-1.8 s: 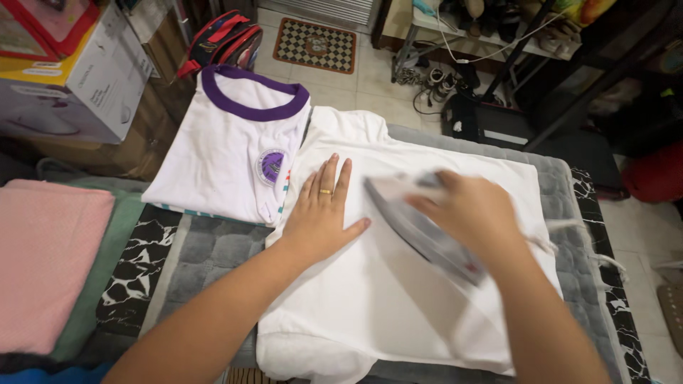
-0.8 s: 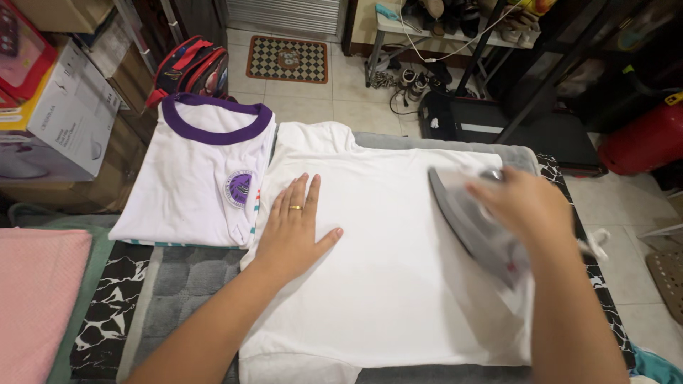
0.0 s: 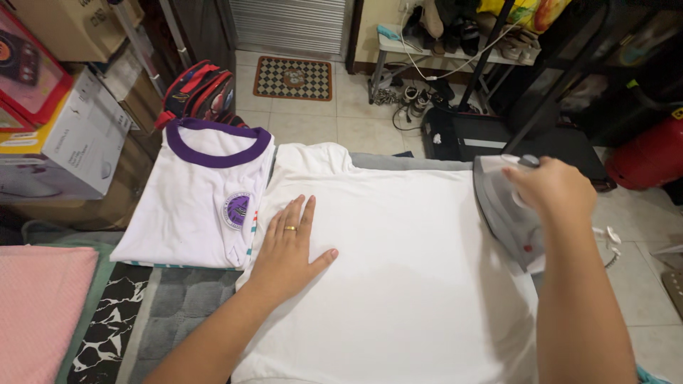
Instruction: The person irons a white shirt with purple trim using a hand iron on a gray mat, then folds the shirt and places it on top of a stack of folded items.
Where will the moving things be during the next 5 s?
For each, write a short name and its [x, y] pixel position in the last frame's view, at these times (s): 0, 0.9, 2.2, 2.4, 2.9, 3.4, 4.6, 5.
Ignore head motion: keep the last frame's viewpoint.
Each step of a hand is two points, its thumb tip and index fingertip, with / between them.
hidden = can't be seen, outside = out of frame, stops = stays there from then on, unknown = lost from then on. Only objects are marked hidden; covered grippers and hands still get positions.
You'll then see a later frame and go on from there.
gray and white clothes iron: [510, 209] [630, 192] [582, 216] stops
plain white T-shirt: [390, 272] [390, 272] [390, 272] [383, 227] [385, 229] [384, 234] [378, 236] [378, 236]
left hand: [334, 253]/[308, 197] [252, 347]/[286, 313] [250, 382]/[266, 368] [258, 212]/[272, 210] [258, 275]/[262, 248] [245, 310]/[248, 275] [378, 344]/[354, 279] [322, 323]/[283, 267]
right hand: [505, 175]/[536, 176] [643, 216]/[665, 217] [531, 358]/[530, 347] [519, 258]/[515, 253] [521, 265]/[525, 237] [540, 288]/[533, 272] [370, 306]/[380, 256] [464, 291]/[490, 250]

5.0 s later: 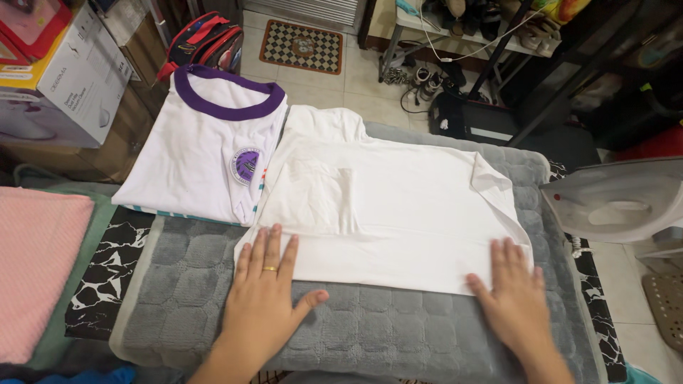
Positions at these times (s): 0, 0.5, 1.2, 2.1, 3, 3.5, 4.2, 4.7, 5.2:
plain white T-shirt: [386, 211] [386, 211] [392, 211] [394, 224] [387, 217] [396, 221] [393, 211] [393, 235] [401, 241]
left hand: [327, 294]/[291, 236] [310, 259]/[336, 240] [271, 242]/[267, 213] [246, 266]/[238, 258] [311, 187]/[306, 167] [318, 115]/[296, 107] [312, 109]/[298, 62] [286, 218]/[282, 173] [284, 236]/[276, 183]
right hand: [467, 276]/[497, 238] [384, 201]/[392, 187] [361, 257]/[338, 252] [296, 219]/[304, 197] [481, 178]/[497, 166] [484, 183]/[493, 162] [507, 182]/[507, 177] [515, 233]/[510, 224] [512, 239]/[503, 228]

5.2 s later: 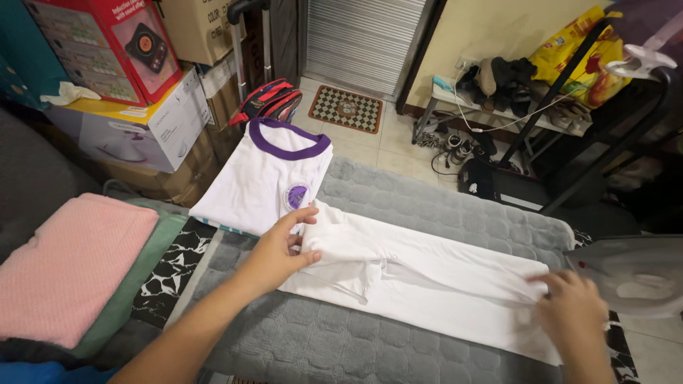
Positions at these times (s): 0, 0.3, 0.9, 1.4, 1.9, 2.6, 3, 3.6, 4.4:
plain white T-shirt: [422, 279] [422, 286] [419, 279] [419, 275] [424, 280] [417, 281] [451, 278] [382, 276] [383, 273]
left hand: [317, 258]/[317, 211] [316, 242]/[319, 203] [306, 205]/[323, 190] [306, 205]/[314, 203] [366, 252]/[366, 221] [371, 258]/[370, 223] [407, 289]/[405, 247] [369, 218]/[381, 220] [383, 251]/[387, 222]
right hand: [534, 295]/[525, 282] [387, 238]/[385, 230] [354, 250]/[351, 228] [313, 262]/[304, 233] [388, 250]/[394, 223] [519, 287]/[537, 291] [586, 282]/[580, 280] [401, 240]/[407, 208] [395, 269]/[402, 239]

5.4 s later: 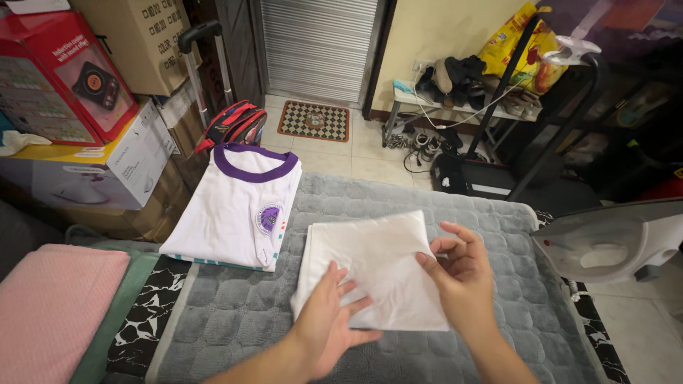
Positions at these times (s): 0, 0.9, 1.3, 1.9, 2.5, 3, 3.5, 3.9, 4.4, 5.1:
plain white T-shirt: [374, 272] [374, 275] [374, 277] [260, 173] [250, 202] [233, 211] [227, 213] [230, 207] [261, 205] [258, 204]
white shirt with purple trim: [238, 207] [238, 207] [238, 207] [238, 207] [238, 207] [238, 207] [289, 192] [292, 187] [294, 212] [277, 265]
left hand: [332, 256]/[346, 265] [338, 215]/[356, 223] [346, 289]/[334, 230] [226, 174]/[229, 122] [220, 215]/[207, 182] [261, 171]/[246, 148] [243, 166]/[241, 147] [271, 169]/[260, 147] [235, 201]/[222, 181] [206, 225]/[196, 234]
right hand: [419, 261]/[440, 228] [413, 265]/[423, 246] [402, 273]/[411, 251] [300, 187]/[322, 147] [287, 186]/[296, 159] [300, 152]/[292, 148] [305, 177]/[315, 160] [312, 154]/[322, 143] [308, 162]/[319, 162] [303, 154]/[314, 138]

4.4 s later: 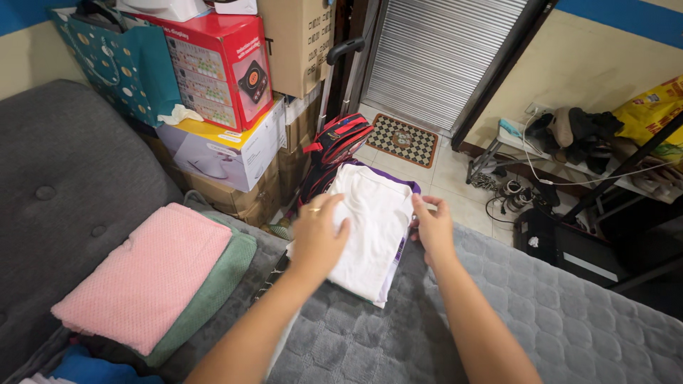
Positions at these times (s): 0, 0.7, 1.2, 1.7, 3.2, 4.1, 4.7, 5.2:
plain white T-shirt: [365, 229] [364, 226] [363, 231] [369, 225] outside outside outside outside
white shirt with purple trim: [399, 247] [377, 300] [377, 300] [377, 300] outside outside outside outside
left hand: [349, 221]/[342, 198] [315, 235]/[303, 239] [313, 243]/[304, 234] [321, 223]/[305, 217] outside outside outside outside
right hand: [417, 197]/[424, 199] [415, 188]/[430, 175] [336, 240]/[340, 203] [417, 230]/[423, 219] outside/[104, 337] outside outside outside

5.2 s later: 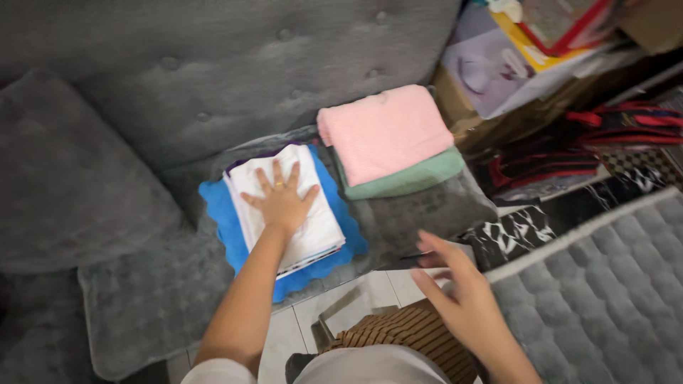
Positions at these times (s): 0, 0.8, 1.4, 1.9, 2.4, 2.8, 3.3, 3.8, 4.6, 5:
gray quilted mat: [598, 304] [602, 368] outside hidden hidden hidden hidden hidden hidden hidden
left hand: [318, 190]/[297, 165] [370, 247]/[368, 219] unknown
right hand: [417, 280]/[425, 241] outside outside outside unknown

